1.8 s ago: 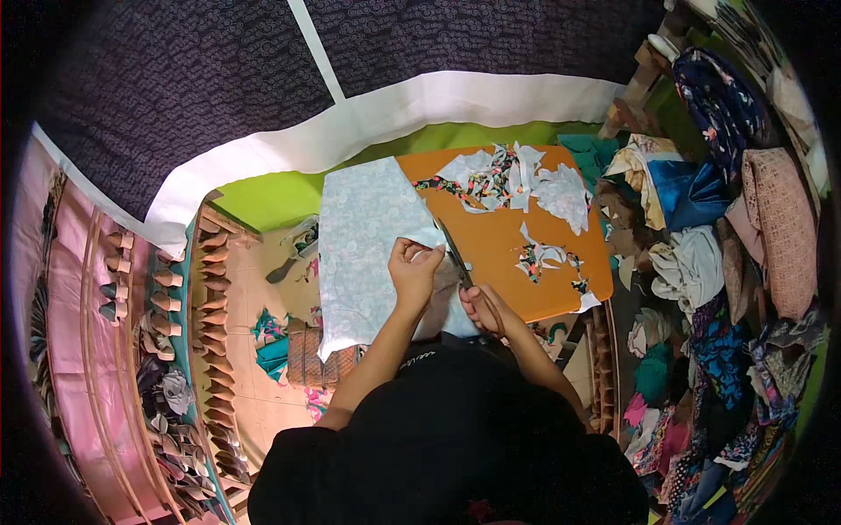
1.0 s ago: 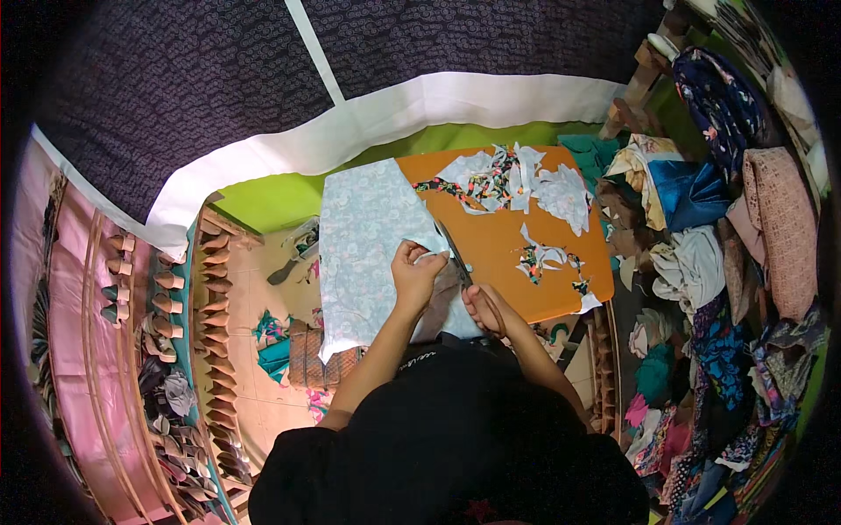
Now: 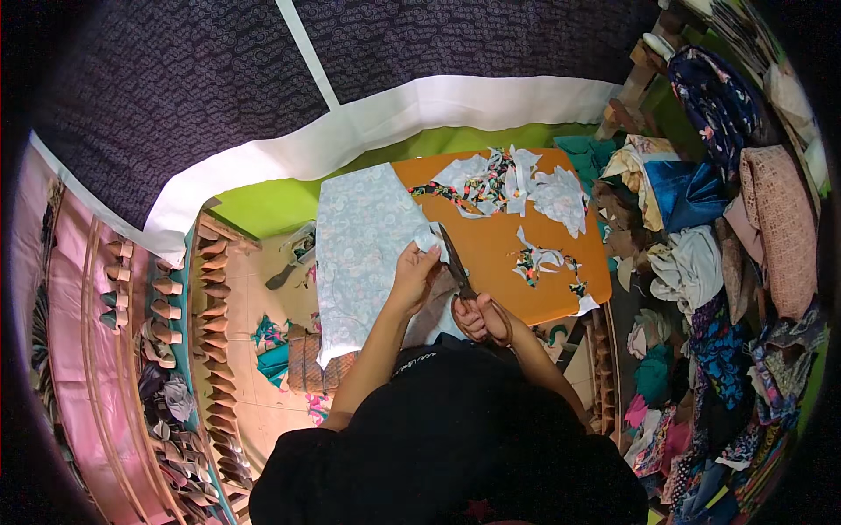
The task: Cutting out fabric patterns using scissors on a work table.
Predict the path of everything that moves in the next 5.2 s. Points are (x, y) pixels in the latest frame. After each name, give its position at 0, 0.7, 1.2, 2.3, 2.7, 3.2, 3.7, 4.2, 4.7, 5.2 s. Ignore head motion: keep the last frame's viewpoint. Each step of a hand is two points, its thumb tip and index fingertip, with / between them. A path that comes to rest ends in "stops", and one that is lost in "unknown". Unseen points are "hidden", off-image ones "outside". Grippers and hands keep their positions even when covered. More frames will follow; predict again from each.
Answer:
large metal scissors: (463, 281) (464, 281) (463, 281) (467, 282) (466, 284) (466, 284) (466, 282) (498, 281) (525, 275) (572, 244)
small pale blue curved fabric piece: (430, 241) (428, 243) (426, 246) (436, 252) (436, 252) (438, 253) (439, 258) (421, 262) (475, 250) (543, 242)
left hand: (436, 247)/(439, 239) (437, 245)/(446, 242) (440, 248)/(445, 241) (448, 253)/(445, 258) (445, 262)/(448, 260) (452, 267)/(456, 255) (456, 273)/(458, 261) (421, 274)/(428, 262) (450, 248)/(474, 231) (517, 237)/(530, 230)
right hand: (481, 292)/(466, 317) (477, 291)/(462, 314) (472, 290)/(462, 308) (471, 298)/(464, 310) (480, 300)/(466, 315) (483, 297)/(467, 317) (475, 294)/(470, 315) (489, 295)/(506, 298) (508, 283)/(519, 279) (547, 259)/(562, 255)

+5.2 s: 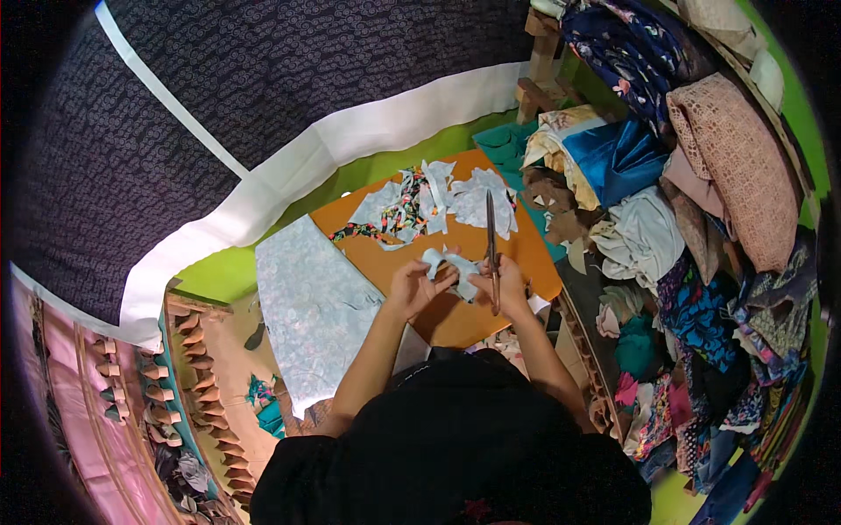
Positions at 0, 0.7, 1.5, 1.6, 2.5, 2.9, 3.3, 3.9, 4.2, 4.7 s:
large metal scissors: (493, 253) (511, 198) (475, 264) (461, 279) (427, 328) (421, 311) (413, 303) (434, 308) (446, 306) (437, 306)
small pale blue curved fabric piece: (451, 266) (486, 198) (479, 201) stops
pale blue angular fabric piece: hidden hidden (382, 314) (375, 317) (365, 329) (352, 312) (376, 319) (376, 319) (377, 318) (339, 315)
left hand: (428, 266)/(442, 254) (463, 207)/(460, 204) (372, 308)/(374, 300) (364, 323)/(364, 309) (376, 329)/(351, 311) (350, 300)/(356, 296) (335, 290)/(340, 290) (361, 332)/(357, 346) (371, 326)/(367, 338) (337, 304)/(347, 296)
right hand: (469, 277)/(485, 268) (501, 212)/(512, 208) (473, 279)/(483, 277) (461, 294)/(470, 294) (426, 336)/(437, 342) (421, 326)/(429, 332) (411, 316)/(419, 327) (425, 324)/(437, 322) (437, 319)/(448, 318) (433, 323)/(443, 320)

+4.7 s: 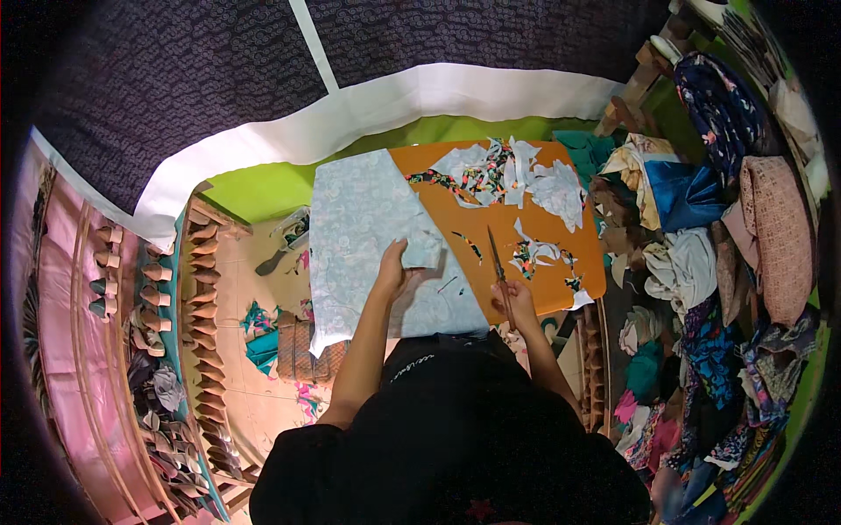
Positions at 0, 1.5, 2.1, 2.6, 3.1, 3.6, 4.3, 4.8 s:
large metal scissors: (499, 273) (484, 282) (471, 271) (472, 277) (475, 272) (473, 292) (472, 251) (470, 254)
pale blue angular fabric piece: (422, 249) (429, 236) (440, 239) (445, 238) (451, 246) (416, 212) (466, 219) (468, 223)
left hand: (407, 241)/(417, 238) (439, 241)/(426, 216) (457, 252)/(433, 222) (458, 253)/(432, 221) (443, 239)/(432, 238) (414, 219)/(407, 215) (455, 242)/(440, 238) (441, 233)/(428, 220)
right hand: (493, 287)/(500, 288) (484, 294)/(490, 301) (471, 286)/(464, 293) (482, 285)/(463, 299) (484, 297)/(470, 291) (481, 301)/(469, 311) (479, 267)/(455, 273) (471, 273)/(463, 279)

